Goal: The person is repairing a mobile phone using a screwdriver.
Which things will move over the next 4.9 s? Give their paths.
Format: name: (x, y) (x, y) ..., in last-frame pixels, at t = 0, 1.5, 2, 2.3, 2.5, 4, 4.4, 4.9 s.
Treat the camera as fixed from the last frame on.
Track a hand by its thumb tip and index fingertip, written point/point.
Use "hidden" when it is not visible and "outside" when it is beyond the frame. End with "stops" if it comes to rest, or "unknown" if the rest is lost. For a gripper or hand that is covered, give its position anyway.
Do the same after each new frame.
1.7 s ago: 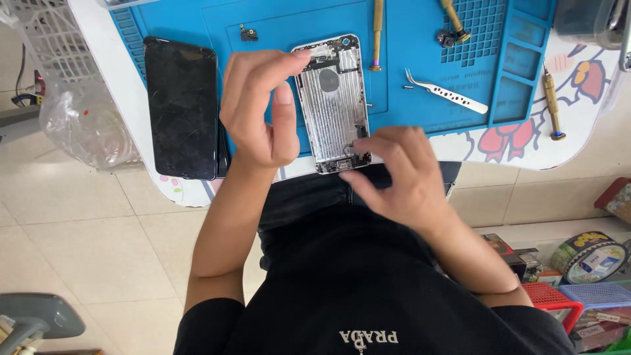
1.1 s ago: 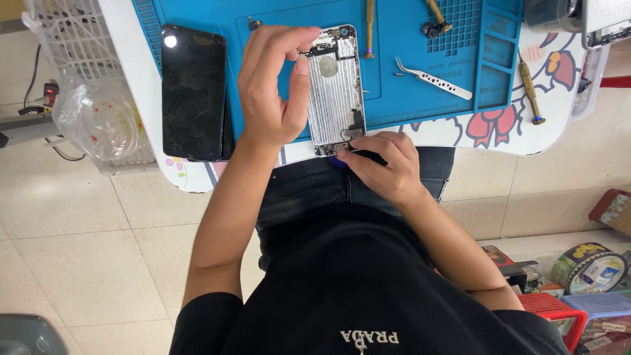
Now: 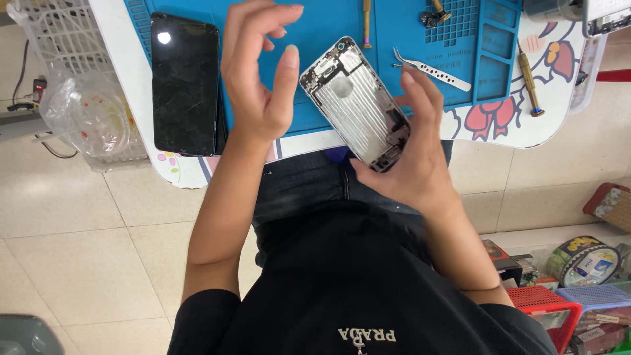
silver phone back housing: (357, 105) (352, 154) (352, 150) (353, 150) (355, 143) (359, 137) stops
tiny metal button piece: (396, 65) (399, 56) (395, 58) (399, 59) (409, 99) (332, 119) hidden hidden
curved silver tweezers: (433, 72) (433, 72) (429, 63) (426, 57) (429, 47) stops
left hand: (294, 53)/(293, 17) (319, 198)/(322, 112) (319, 197)/(321, 109) (325, 197)/(323, 108) (334, 197)/(322, 105) (352, 198)/(331, 108) stops
right hand: (357, 155)/(413, 77) (419, 74)/(413, 56) (409, 71)/(408, 59) (410, 65)/(413, 59) (409, 85)/(423, 83) (336, 119)/(341, 112) (336, 125)/(342, 115) (341, 127)/(339, 117)

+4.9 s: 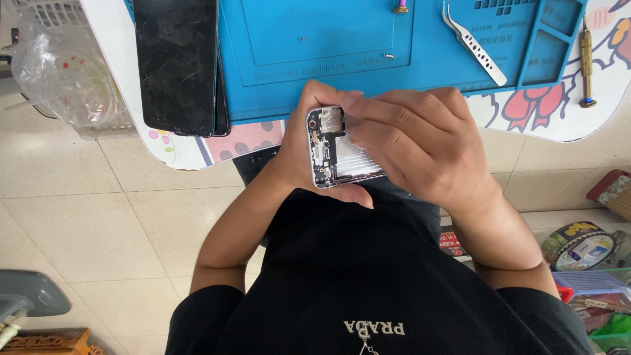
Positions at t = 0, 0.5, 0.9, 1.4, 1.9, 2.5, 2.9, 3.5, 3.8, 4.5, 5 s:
silver phone back housing: (375, 141) (379, 137) (380, 135) (378, 136) (378, 134) (383, 133) stops
tiny metal button piece: hidden hidden hidden (344, 124) (342, 115) (345, 120) (347, 124) (341, 111) (342, 109) hidden hidden
left hand: (361, 205)/(343, 106) (362, 203)/(342, 101) (361, 203)/(341, 101) (365, 202)/(345, 101) (368, 202)/(345, 98) (368, 201)/(345, 100) (370, 200)/(346, 98) (371, 199)/(343, 101) (373, 200)/(345, 105) (379, 195)/(357, 94) (379, 187)/(346, 93)
right hand: (360, 135)/(360, 126) (363, 143)/(361, 141) (359, 142)/(364, 138) (350, 124)/(356, 119) (352, 114)/(355, 108) (351, 126)/(350, 120) (358, 119)/(361, 114) (350, 108)/(356, 102) (356, 106)/(360, 105) (360, 97)/(372, 80) (364, 92)/(363, 75)

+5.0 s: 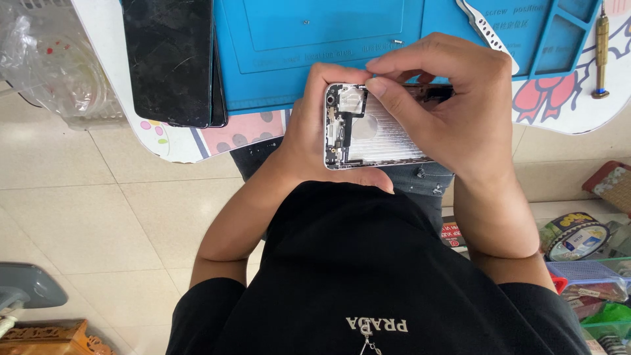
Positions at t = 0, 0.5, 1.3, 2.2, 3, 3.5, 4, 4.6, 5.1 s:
silver phone back housing: (396, 125) (397, 121) (393, 103) (393, 93) (391, 98) (389, 98) (390, 96) (385, 72) (387, 71)
left hand: (389, 185)/(356, 85) (390, 183)/(358, 82) (386, 109)/(347, 32) (361, 72)/(354, 70) (358, 79)/(356, 70) (363, 77)/(356, 68) (359, 75)/(357, 53) (345, 40)/(349, 20) (330, 35)/(342, 26)
right hand: (378, 84)/(379, 66) (377, 84)/(381, 69) (392, 57)/(386, 41) (374, 50)/(369, 37) (372, 60)/(373, 44) (374, 60)/(368, 44) (378, 53)/(372, 49) (380, 32)/(381, 24) (448, 17)/(435, 9)

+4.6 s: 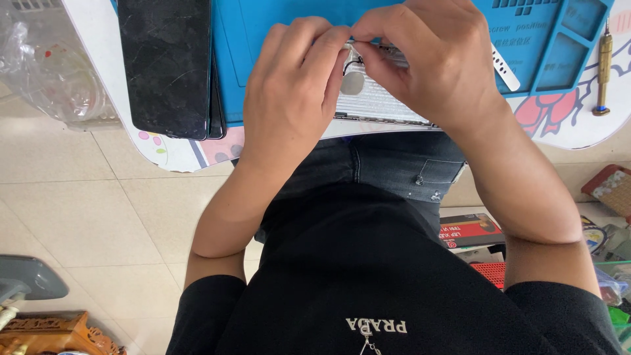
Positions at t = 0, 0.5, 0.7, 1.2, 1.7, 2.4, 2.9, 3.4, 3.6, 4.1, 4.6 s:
silver phone back housing: (380, 85) (383, 84) (385, 90) (387, 107) (378, 123) (378, 105) (384, 94) (385, 88) (388, 87) stops
tiny metal button piece: hidden hidden hidden (402, 63) (400, 61) (415, 48) (401, 68) (430, 86) (432, 91) hidden hidden
left hand: (340, 53)/(343, 33) (325, 47)/(336, 38) (322, 53)/(333, 51) (323, 93)/(328, 88) (321, 107)/(326, 98) (323, 85)/(326, 77) (328, 66)/(331, 58) (330, 65)/(334, 50) (330, 66)/(333, 52) (395, 179)/(408, 148) (379, 195)/(379, 184)
right hand: (375, 45)/(375, 38) (444, 33)/(430, 26) (474, 48)/(460, 42) (479, 51)/(467, 44) (424, 75)/(423, 63) (439, 55)/(446, 50) (424, 66)/(430, 71) (442, 83)/(449, 85) (442, 89)/(449, 91) (396, 150)/(402, 143) (384, 188)/(376, 179)

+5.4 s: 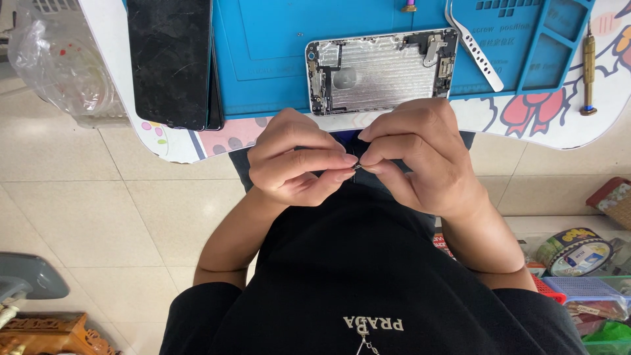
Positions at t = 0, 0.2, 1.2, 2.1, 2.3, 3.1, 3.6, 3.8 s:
tiny metal button piece: (357, 166) (358, 159) (410, 106) (368, 50) (355, 42) hidden hidden hidden
left hand: (360, 166)/(347, 159) (356, 156)/(346, 153) (339, 55)/(341, 37) (334, 46)/(341, 32) (330, 47)/(339, 32) (336, 46)/(340, 36) stops
right hand: (359, 160)/(370, 154) (360, 155)/(372, 149) (415, 101)/(423, 99) (393, 59)/(396, 55) (378, 53)/(381, 49) (377, 50)/(375, 43) (379, 49)/(376, 43) (382, 53)/(378, 43)

